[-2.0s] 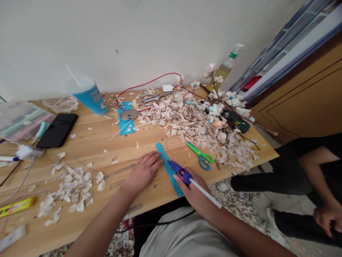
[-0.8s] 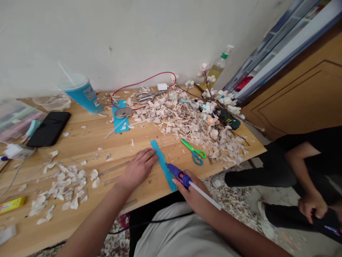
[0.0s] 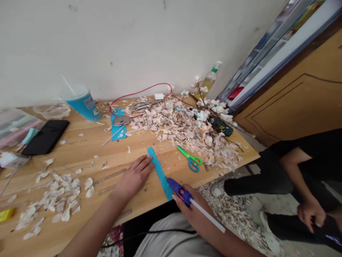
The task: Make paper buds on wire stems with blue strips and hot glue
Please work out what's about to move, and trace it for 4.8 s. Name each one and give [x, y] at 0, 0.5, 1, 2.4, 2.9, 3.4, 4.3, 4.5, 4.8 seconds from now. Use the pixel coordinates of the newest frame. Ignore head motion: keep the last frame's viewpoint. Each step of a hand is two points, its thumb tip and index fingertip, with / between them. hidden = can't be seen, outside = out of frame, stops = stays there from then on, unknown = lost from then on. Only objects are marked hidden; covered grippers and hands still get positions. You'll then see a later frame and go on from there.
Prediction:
blue hot glue gun: [181, 192] [180, 191] [182, 196] [195, 207] [272, 246] [199, 208] [216, 218] [169, 188] [112, 153]
long blue paper strip: [161, 174] [160, 170] [162, 171] [162, 171] [164, 170] [169, 177] [185, 196] stops
left hand: [148, 170]/[154, 164] [159, 195]/[168, 185] [158, 194]/[168, 185] [159, 193]/[168, 183] [160, 200]/[169, 192] [160, 199]/[173, 189] [158, 212]/[171, 195] [172, 235]/[166, 202] [116, 164]/[112, 161]
right hand: [176, 194]/[177, 195] [177, 195]/[181, 197] [180, 201]/[182, 201] [194, 213]/[194, 215] outside/[239, 235] [199, 219]/[197, 220] [204, 226]/[201, 205] [165, 207]/[165, 192] [130, 200]/[128, 181]

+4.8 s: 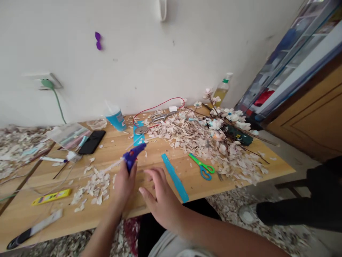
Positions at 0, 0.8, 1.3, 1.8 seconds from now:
left hand: [135, 163]/[132, 161] [102, 167]/[102, 166] [91, 160]/[88, 166] [100, 133]/[100, 131]
right hand: [143, 189]/[142, 173] [185, 199]/[181, 189] [191, 192]/[185, 192] [208, 175]/[203, 175]

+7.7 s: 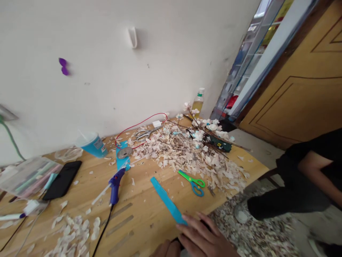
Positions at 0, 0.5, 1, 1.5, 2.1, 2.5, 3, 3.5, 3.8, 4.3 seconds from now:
long blue paper strip: [168, 202] [169, 204] [169, 204] [169, 204] [169, 204] [171, 206] [170, 208] [170, 210] [166, 206] [159, 193]
thin brown wire stem: hidden hidden hidden [168, 174] [165, 171] [165, 171] [165, 172] [165, 171] [165, 170] [161, 168]
right hand: [191, 244]/[185, 237] [202, 242]/[202, 249] [179, 250]/[168, 223] [177, 172]/[170, 174] [171, 170]/[164, 170] [173, 170]/[165, 170] [172, 170]/[165, 171] [170, 171]/[165, 171] [171, 170]/[165, 170] [163, 166]/[160, 168]

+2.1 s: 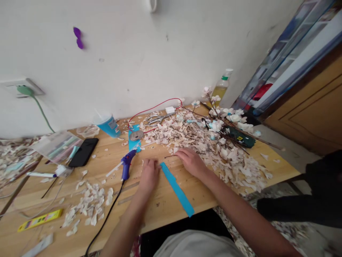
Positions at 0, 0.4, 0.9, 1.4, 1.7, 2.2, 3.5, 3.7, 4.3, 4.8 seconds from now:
long blue paper strip: [177, 188] [178, 189] [177, 191] [177, 192] [173, 189] [167, 175] [159, 186] [168, 201] [165, 183] [165, 184]
thin brown wire stem: [174, 156] [175, 156] [174, 157] [175, 156] [175, 155] [171, 153] [176, 147] [175, 147] [170, 156] [172, 157]
left hand: [159, 165]/[159, 162] [161, 165]/[161, 165] [160, 165]/[159, 161] [159, 165]/[160, 167] [160, 161]/[160, 161] [158, 153]/[159, 152] [165, 169]/[163, 167] [167, 163]/[165, 160] [162, 157]/[162, 155] [163, 157]/[162, 156]
right hand: [181, 155]/[173, 155] [183, 156]/[175, 155] [182, 156]/[174, 156] [180, 156]/[174, 156] [181, 156]/[174, 155] [172, 151]/[169, 153] [178, 149]/[173, 147] [178, 149]/[174, 148] [173, 157]/[168, 156] [173, 156]/[164, 154]

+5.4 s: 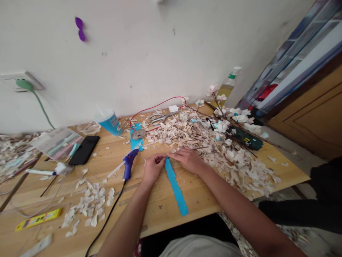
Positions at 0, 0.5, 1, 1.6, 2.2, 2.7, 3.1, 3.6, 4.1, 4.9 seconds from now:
long blue paper strip: [176, 187] [175, 185] [165, 184] [165, 184] [166, 183] [168, 183] stops
thin brown wire stem: [179, 157] [186, 153] stops
right hand: [179, 157]/[167, 155] [178, 157]/[167, 155] [177, 156]/[168, 155] [176, 157]/[168, 155] [173, 159]/[166, 156] stops

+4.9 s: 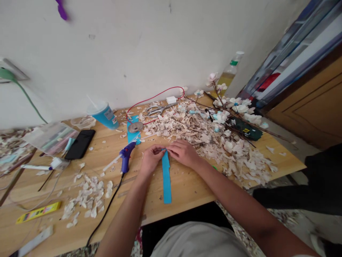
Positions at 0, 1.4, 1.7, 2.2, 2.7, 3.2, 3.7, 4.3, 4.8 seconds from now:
long blue paper strip: [167, 176] [167, 174] [168, 174] [167, 173] [167, 171] [168, 171] stops

